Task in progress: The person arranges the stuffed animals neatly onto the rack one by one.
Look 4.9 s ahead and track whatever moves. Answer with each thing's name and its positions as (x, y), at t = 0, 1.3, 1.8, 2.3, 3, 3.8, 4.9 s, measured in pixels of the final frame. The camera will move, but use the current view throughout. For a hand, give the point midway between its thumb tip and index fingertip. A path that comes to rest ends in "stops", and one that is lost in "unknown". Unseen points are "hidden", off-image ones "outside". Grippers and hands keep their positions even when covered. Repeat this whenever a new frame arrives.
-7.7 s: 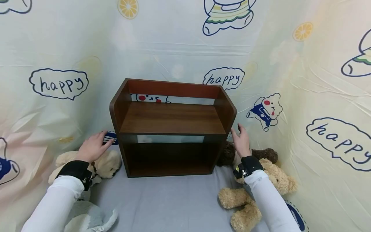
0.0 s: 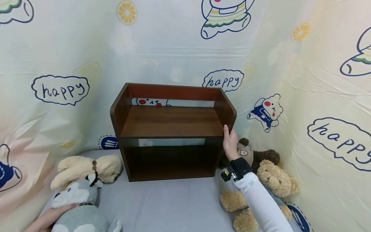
gray husky plush toy: (80, 211) (87, 201) (90, 200) (94, 196) (103, 190) (115, 176) (119, 155)
left hand: (67, 210) (67, 191) (75, 190) (82, 190) (88, 184) (97, 170) (102, 150)

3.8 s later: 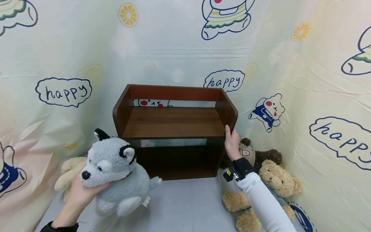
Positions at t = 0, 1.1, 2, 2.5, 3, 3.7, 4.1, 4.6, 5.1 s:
gray husky plush toy: (118, 176) (121, 155) (129, 133) (129, 120) (130, 110) (137, 108) (139, 106) stops
left hand: (100, 171) (105, 151) (115, 129) (115, 116) (116, 105) (124, 104) (126, 102) (128, 101) (130, 103)

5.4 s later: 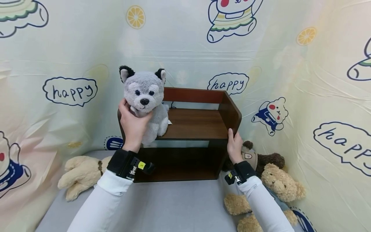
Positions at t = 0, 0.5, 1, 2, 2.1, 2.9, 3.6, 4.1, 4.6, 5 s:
gray husky plush toy: (146, 106) (146, 107) (147, 107) (151, 104) (151, 104) (152, 102) stops
left hand: (134, 104) (137, 106) (140, 108) (145, 109) (145, 108) (147, 106) (147, 109) (146, 111) (142, 116) (143, 124)

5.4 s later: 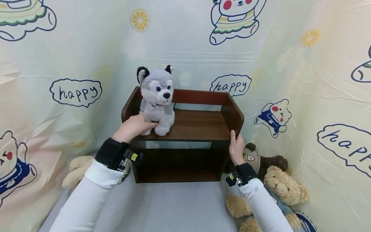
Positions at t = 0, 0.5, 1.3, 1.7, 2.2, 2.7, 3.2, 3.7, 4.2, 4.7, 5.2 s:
left hand: (145, 129) (147, 134) (147, 158) (141, 163) (130, 165) (119, 164) (110, 159) (103, 156) (101, 158) (100, 161) (100, 166)

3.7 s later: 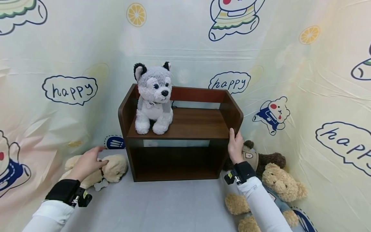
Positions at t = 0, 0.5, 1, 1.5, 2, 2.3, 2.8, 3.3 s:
left hand: (100, 156) (98, 158) (96, 160) (96, 165) (93, 169) stops

